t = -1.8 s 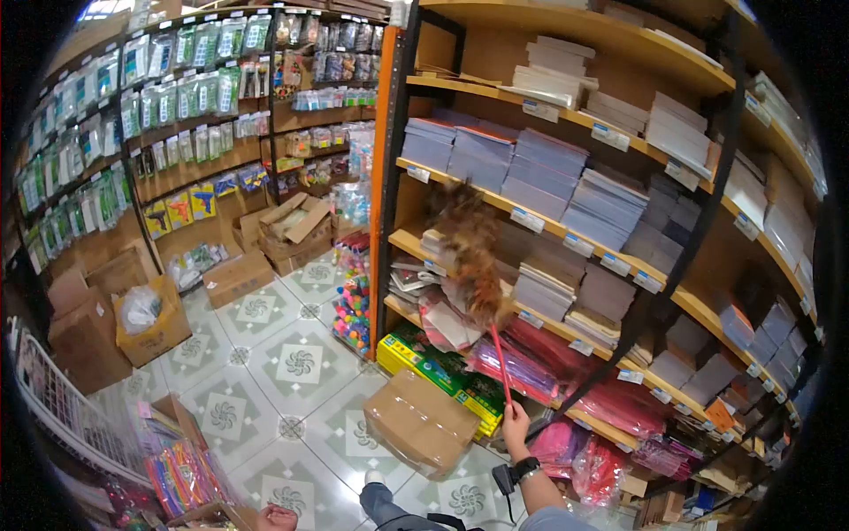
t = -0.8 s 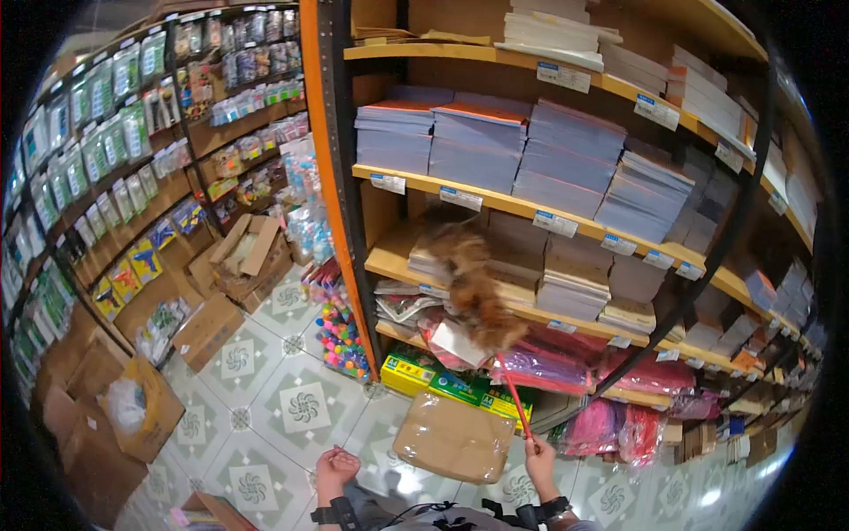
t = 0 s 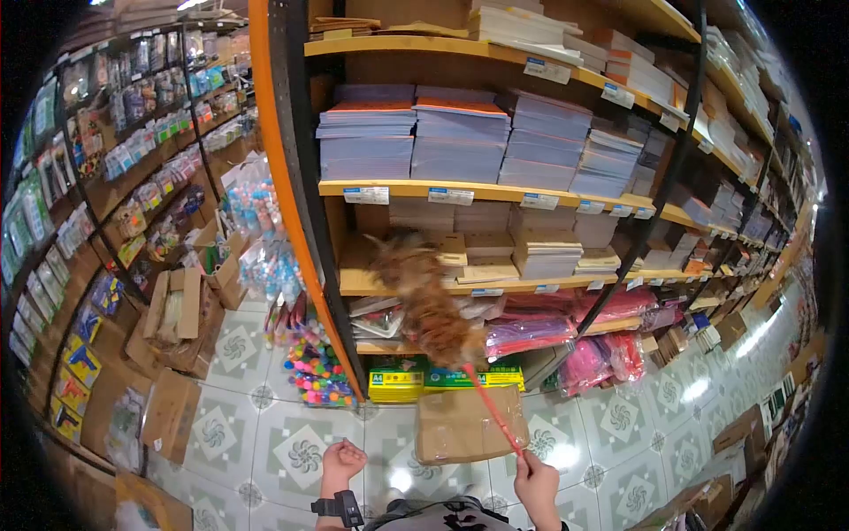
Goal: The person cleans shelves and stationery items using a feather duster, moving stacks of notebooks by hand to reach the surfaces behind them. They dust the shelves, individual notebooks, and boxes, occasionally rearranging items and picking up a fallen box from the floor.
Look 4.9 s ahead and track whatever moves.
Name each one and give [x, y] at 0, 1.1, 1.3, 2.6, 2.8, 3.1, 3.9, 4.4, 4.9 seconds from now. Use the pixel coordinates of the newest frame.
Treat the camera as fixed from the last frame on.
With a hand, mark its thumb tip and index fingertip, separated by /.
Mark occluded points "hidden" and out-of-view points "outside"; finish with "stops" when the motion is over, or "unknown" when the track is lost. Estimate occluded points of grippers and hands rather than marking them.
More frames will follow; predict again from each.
brown feather duster with red handle: [435, 319] [534, 325] [503, 325] [464, 310] [441, 311] [444, 310] [445, 284] [425, 335] [391, 305]
thick stack of tan notebooks: [413, 263] [413, 263] [413, 263] [413, 263] [413, 263] [413, 263] [413, 263] [413, 263] [425, 249]
left hand: [341, 443]/[342, 441] [341, 444]/[341, 441] [347, 439]/[349, 436] [508, 433]/[506, 442] [489, 425]/[488, 435] [487, 430]/[490, 430] [357, 289]/[361, 286] [370, 262]/[370, 265] [401, 268]/[392, 258]
right hand: [524, 460]/[525, 456] [550, 473]/[553, 469] [545, 473]/[549, 468] [509, 477]/[504, 474] [492, 472]/[492, 467] [493, 465]/[489, 470] [565, 320]/[576, 324] [518, 278]/[531, 280] [455, 267]/[471, 262]

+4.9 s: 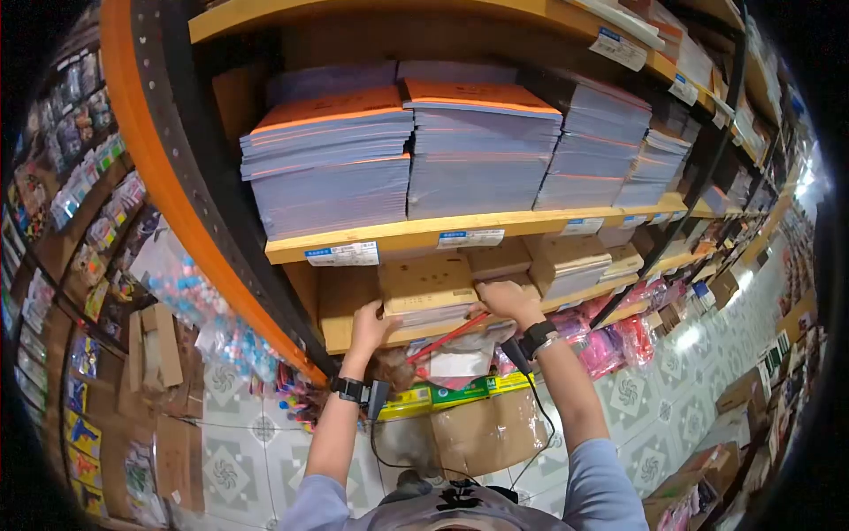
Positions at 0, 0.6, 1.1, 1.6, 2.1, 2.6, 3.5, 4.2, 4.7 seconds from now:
brown feather duster with red handle: [395, 366] [382, 373] [389, 373] [398, 395] [441, 417] [444, 416] [429, 422] [441, 428] [441, 437]
thin bundle of tan notebooks: [497, 256] [497, 256] [497, 256] [497, 256] [497, 256] [497, 258] [509, 259] [500, 261] [510, 272]
left hand: [401, 320]/[385, 305] [400, 317]/[383, 308] [400, 323]/[378, 307] [505, 316]/[500, 309] [512, 312]/[497, 301] [478, 267]/[475, 263] [492, 266]/[493, 258] [489, 281]/[489, 277] [492, 292]/[495, 285]
right hand: [470, 309]/[487, 296] [456, 313]/[475, 295] [464, 319]/[481, 304] [527, 346]/[532, 328] [558, 399]/[565, 384] [564, 414]/[572, 400] [555, 430]/[563, 416] [552, 443]/[560, 432] [542, 462]/[549, 451]

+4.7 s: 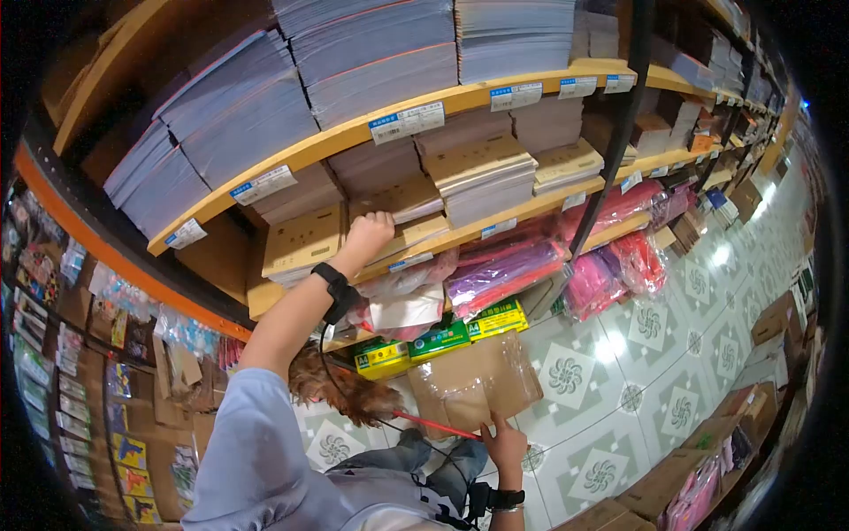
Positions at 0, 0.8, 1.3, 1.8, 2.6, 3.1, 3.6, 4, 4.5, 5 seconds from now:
brown feather duster with red handle: [356, 396] [359, 388] [342, 386] [345, 385] [346, 387] [349, 383] [352, 384] [346, 343] [332, 321] [338, 320]
thin bundle of tan notebooks: [401, 203] [405, 222] [408, 223] [397, 232] stops
small bundle of tan notebooks: hidden hidden hidden hidden hidden [393, 159] [396, 163] [396, 185] [387, 191] [389, 192]
left hand: [379, 230]/[380, 222] [393, 254]/[391, 230] [394, 240]/[379, 229] [356, 143]/[354, 127] [346, 144]/[348, 129] [360, 163]/[364, 146] [370, 167]/[380, 147] [373, 208]/[378, 194] [376, 221]/[383, 195] [367, 212]/[367, 195]
right hand: [484, 428]/[495, 415] [489, 412]/[498, 402] [478, 397]/[486, 385] [476, 406]/[485, 398] [474, 419]/[484, 410] [474, 412]/[483, 405] [478, 413]/[488, 406] [469, 310]/[482, 289] [411, 217]/[419, 204] [407, 219]/[406, 191]

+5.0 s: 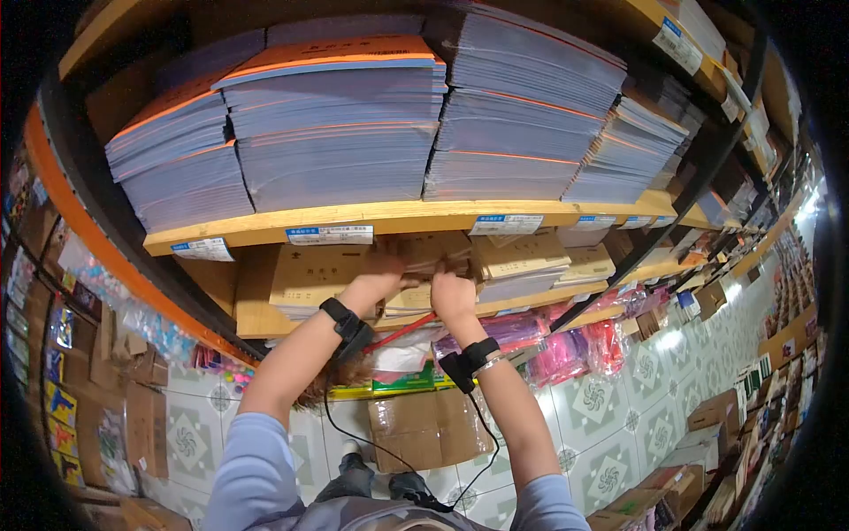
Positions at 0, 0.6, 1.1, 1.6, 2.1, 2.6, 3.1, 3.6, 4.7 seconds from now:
brown feather duster with red handle: [345, 368] [350, 366] [351, 365] [356, 367] [383, 389] [360, 387] [322, 401] [313, 376] [297, 399]
thick stack of tan notebooks: [313, 277] [313, 277] [313, 277] [313, 277] [313, 277] [313, 277] [325, 284] stops
thin bundle of tan notebooks: [411, 300] [411, 300] [411, 300] [411, 300] [430, 288] [422, 289] [429, 287] stops
left hand: [397, 264]/[401, 246] [380, 281]/[388, 265] [388, 264]/[384, 264] [398, 284]/[395, 276] [399, 313]/[396, 289] [376, 308]/[376, 291] [319, 278]/[302, 270] [304, 319]/[289, 291] [295, 315]/[284, 295]
right hand: [438, 285]/[444, 256] [444, 291]/[448, 275] [446, 290]/[449, 273] [443, 293]/[454, 287] [454, 321]/[463, 295] [441, 320]/[451, 294] [390, 328]/[385, 298] [386, 315]/[390, 302] [379, 321]/[387, 319]

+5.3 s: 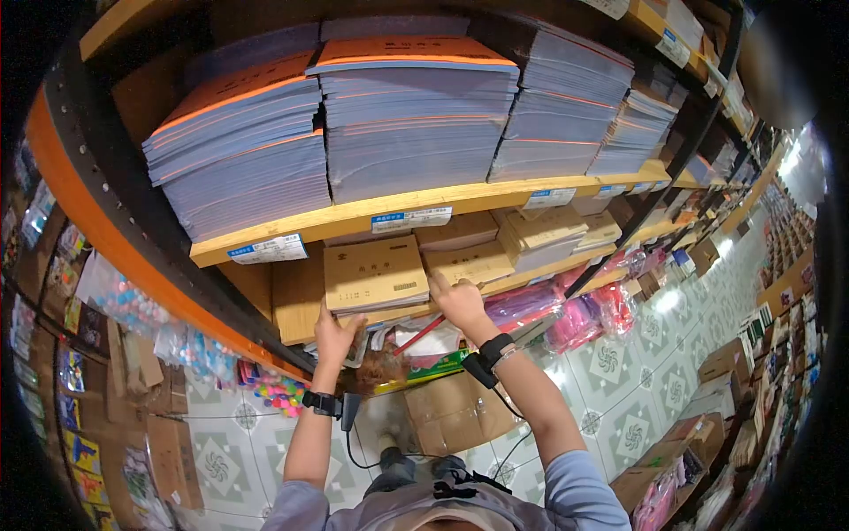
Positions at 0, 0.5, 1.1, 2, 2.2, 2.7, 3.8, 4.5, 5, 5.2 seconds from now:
brown feather duster with red handle: [379, 368] [384, 370] [375, 390] [493, 385] [516, 370] [522, 352] [589, 311] [610, 313] [631, 294] [625, 294]
left hand: [354, 315]/[333, 295] [357, 305]/[331, 295] [372, 308]/[365, 288] [467, 306]/[476, 278] [531, 238]/[505, 225] [517, 198]/[500, 191] [536, 270]/[524, 263] [477, 404]/[565, 322] [513, 348]/[521, 328] [526, 321]/[526, 310]
right hand: [439, 298]/[435, 284] [446, 294]/[439, 276] [420, 289]/[423, 268] [558, 291]/[566, 293] [581, 274]/[586, 273] [586, 272]/[592, 270] [695, 395]/[697, 395] [680, 444]/[677, 443] [684, 438]/[685, 439] [683, 430]/[687, 429]

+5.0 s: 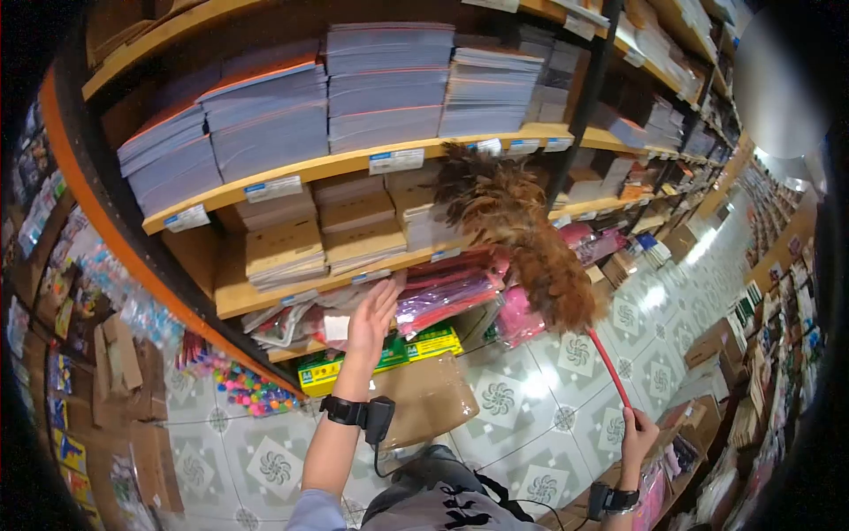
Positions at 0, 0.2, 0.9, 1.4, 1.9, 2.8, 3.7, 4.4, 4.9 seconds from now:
brown feather duster with red handle: [531, 252] [514, 249] [476, 259] [495, 225] [482, 228] [553, 243] [571, 264] [548, 262] [484, 253]
left hand: [368, 294]/[386, 281] [396, 277]/[402, 270] [413, 241]/[405, 231] [405, 221]/[394, 217] [415, 224]/[407, 217] [413, 213]/[397, 211] [507, 236]/[507, 230] [486, 239]/[485, 228] [408, 224]/[403, 219]
right hand: [629, 411]/[632, 414] [619, 400]/[627, 399] [617, 380]/[622, 375] [635, 277]/[639, 280] [622, 273]/[629, 280] [653, 316]/[656, 326] [655, 360]/[654, 371] [640, 359]/[639, 371] [615, 319]/[621, 329]

